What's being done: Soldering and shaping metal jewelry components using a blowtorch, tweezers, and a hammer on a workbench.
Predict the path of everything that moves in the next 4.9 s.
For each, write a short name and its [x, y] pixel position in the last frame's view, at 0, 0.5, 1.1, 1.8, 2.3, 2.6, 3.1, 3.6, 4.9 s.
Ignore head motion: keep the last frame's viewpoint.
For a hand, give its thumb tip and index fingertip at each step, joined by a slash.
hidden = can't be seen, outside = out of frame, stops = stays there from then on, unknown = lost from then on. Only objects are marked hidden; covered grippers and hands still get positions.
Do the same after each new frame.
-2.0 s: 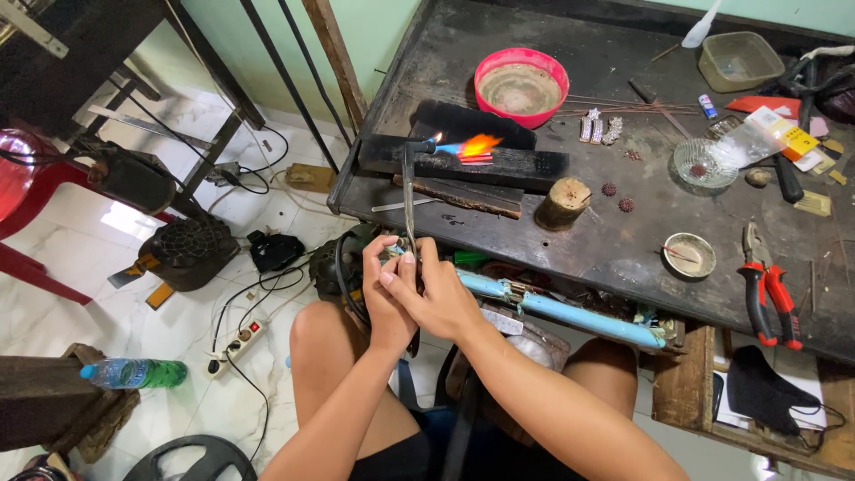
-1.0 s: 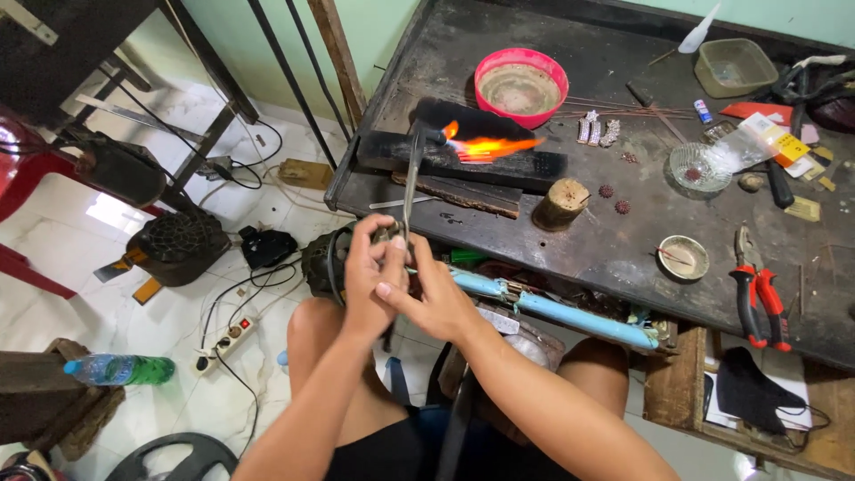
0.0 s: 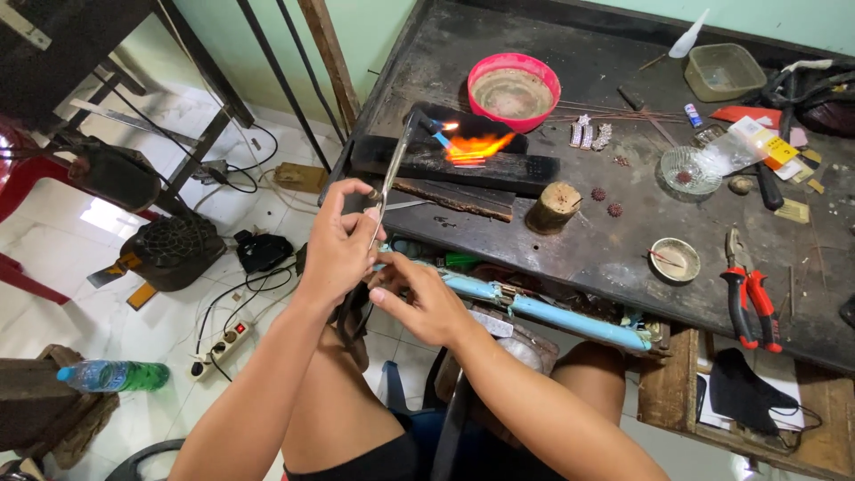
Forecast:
metal blowtorch: [389, 183] [399, 201] [396, 198] [390, 199] [388, 198] [387, 198] [378, 194] [382, 190] [399, 189]
left hand: [370, 213]/[374, 192] [378, 238]/[380, 216] [378, 235]/[377, 212] [374, 234]/[368, 215] [373, 237]/[367, 215] [371, 236]/[367, 216] [362, 229]/[356, 211] [363, 223]/[358, 204] [377, 219]/[376, 198]
right hand: [369, 293]/[367, 262] [372, 295]/[387, 306] [370, 301]/[386, 303] [370, 301]/[385, 304] [368, 303]/[384, 305] [368, 304]/[384, 305] [361, 314]/[365, 296] [360, 317]/[361, 289] [361, 312]/[369, 287]

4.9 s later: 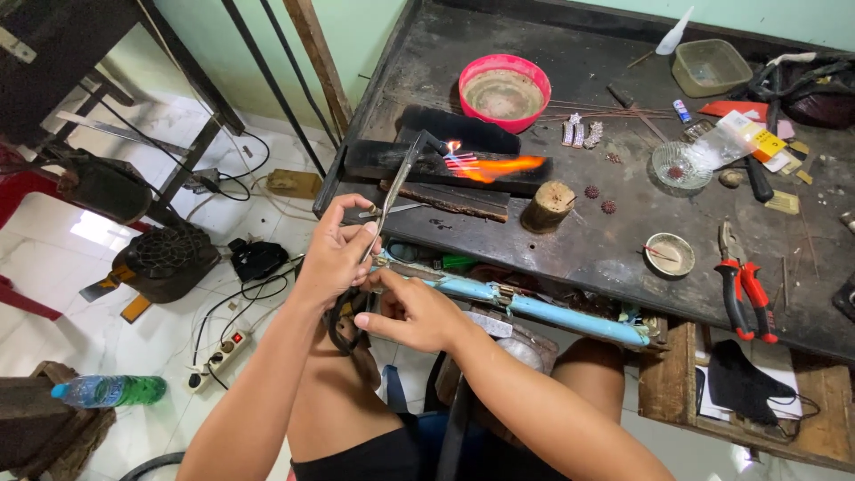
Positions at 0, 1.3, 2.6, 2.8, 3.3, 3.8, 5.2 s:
metal blowtorch: [391, 194] [354, 110] stops
metal tweezers: [397, 208] [397, 208] [397, 208] [402, 213] [433, 179] [448, 171] [451, 165]
left hand: [371, 225]/[369, 204] [303, 147]/[307, 152] [350, 181]/[351, 182] [388, 220]/[389, 204] [412, 185]/[421, 176] [425, 180]/[432, 174] [429, 170]/[432, 163]
right hand: [357, 319]/[365, 294] [346, 298]/[368, 298] [357, 290]/[377, 299] [354, 295]/[376, 302] [356, 288]/[381, 294] [369, 285]/[382, 249] [368, 281]/[384, 230]

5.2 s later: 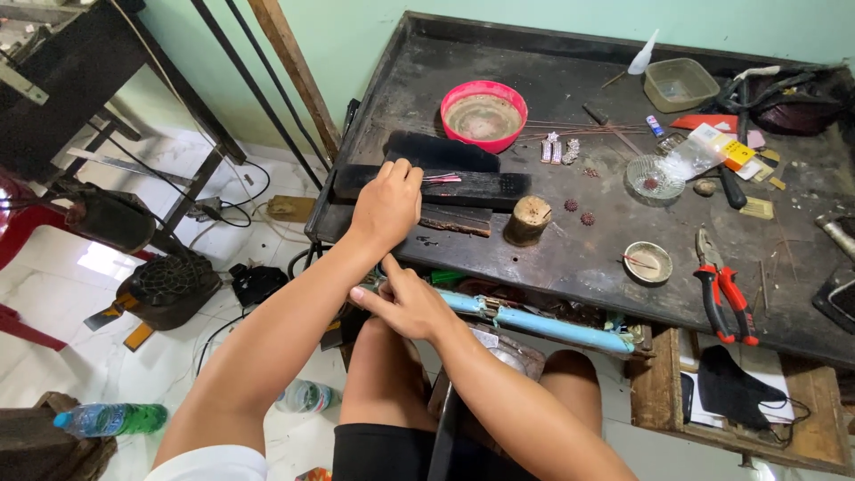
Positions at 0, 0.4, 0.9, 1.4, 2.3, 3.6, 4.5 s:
metal tweezers: [429, 179] [429, 171] [435, 169] [470, 104] [473, 122] [464, 98] [402, 208]
bunch of short metal rods: [445, 179] [445, 179] [445, 180] [484, 114] hidden [475, 96] [427, 197]
left hand: [412, 186]/[415, 180] [419, 163]/[414, 171] [423, 160]/[419, 166] [451, 107]/[451, 103] [459, 115]/[457, 104] [449, 102]/[446, 104] [390, 212]/[394, 211]
right hand: [355, 290]/[371, 243] [353, 297]/[357, 266] [354, 297]/[358, 270] [360, 292]/[360, 245] [391, 267]/[389, 217] [357, 291]/[370, 282] [379, 277]/[390, 267]

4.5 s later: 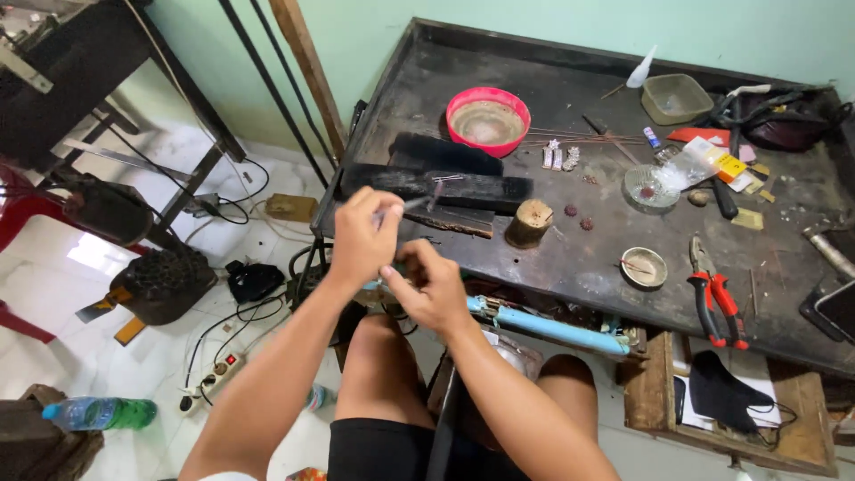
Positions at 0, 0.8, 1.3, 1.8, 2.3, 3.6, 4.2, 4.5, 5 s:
metal tweezers: [412, 204] [480, 337] [418, 224] [438, 177] [438, 176] [439, 174] [451, 164] [478, 118] [481, 130]
bunch of short metal rods: [436, 195] [508, 334] [527, 349] [519, 350] [518, 347] [515, 343] stops
bunch of short metal rods: [449, 178] [449, 178] [449, 178] [449, 178] [451, 173] [450, 173] [461, 162] [485, 116] [488, 126]
left hand: [398, 209]/[402, 207] [470, 338]/[479, 333] [409, 227]/[416, 222] [426, 182]/[428, 175] [423, 180]/[425, 175] [424, 178]/[421, 180] [428, 153]/[423, 169] [454, 119]/[455, 125] [470, 125]/[464, 121]
right hand: [386, 271]/[397, 262] [515, 325]/[518, 318] [542, 360]/[539, 353] [534, 370]/[535, 360] [530, 367]/[530, 360] [526, 360]/[526, 354] stops

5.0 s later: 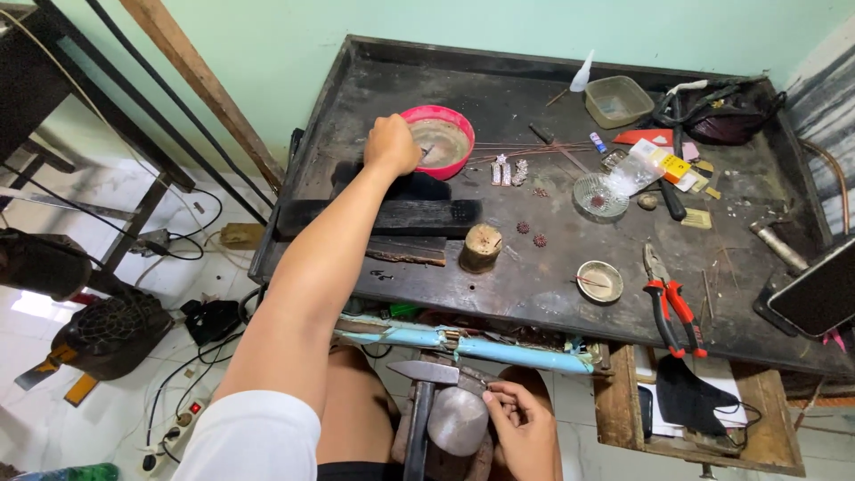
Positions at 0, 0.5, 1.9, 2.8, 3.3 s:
metal tweezers: [423, 154] [425, 151] hidden outside outside
bunch of short metal rods: [476, 375] [475, 376] [492, 391] [490, 454] hidden
bunch of short metal rods: [432, 148] [431, 147] hidden outside [491, 467]
left hand: [411, 150]/[404, 146] [410, 151]/[405, 150] [343, 188]/[339, 206] [434, 479]/[437, 479] outside/[444, 475]
right hand: [489, 394]/[486, 392] [489, 394]/[487, 393] [504, 399]/[503, 398] [501, 459]/[497, 434] [511, 449]/[511, 433]

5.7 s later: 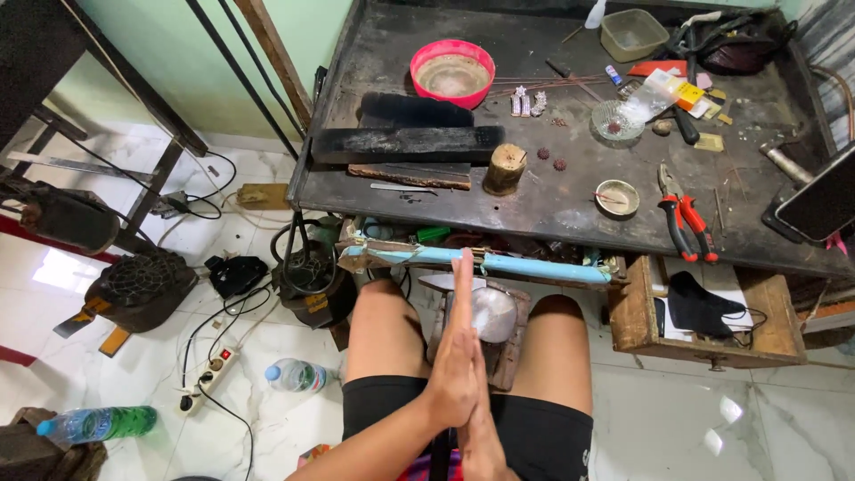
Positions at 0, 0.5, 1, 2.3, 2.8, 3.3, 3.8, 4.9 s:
left hand: [466, 332]/[465, 261] [474, 340]/[455, 264] [454, 342]/[450, 289] [392, 346]/[403, 320] [397, 343]/[399, 317] [406, 338]/[403, 316] [425, 289]/[424, 279] [426, 292]/[423, 281]
right hand: [496, 387]/[478, 345] [486, 389]/[479, 360] [478, 399]/[472, 382] [517, 326]/[520, 312] [514, 336]/[517, 302] [513, 329]/[509, 312] [518, 319]/[518, 300] [516, 325]/[525, 305]

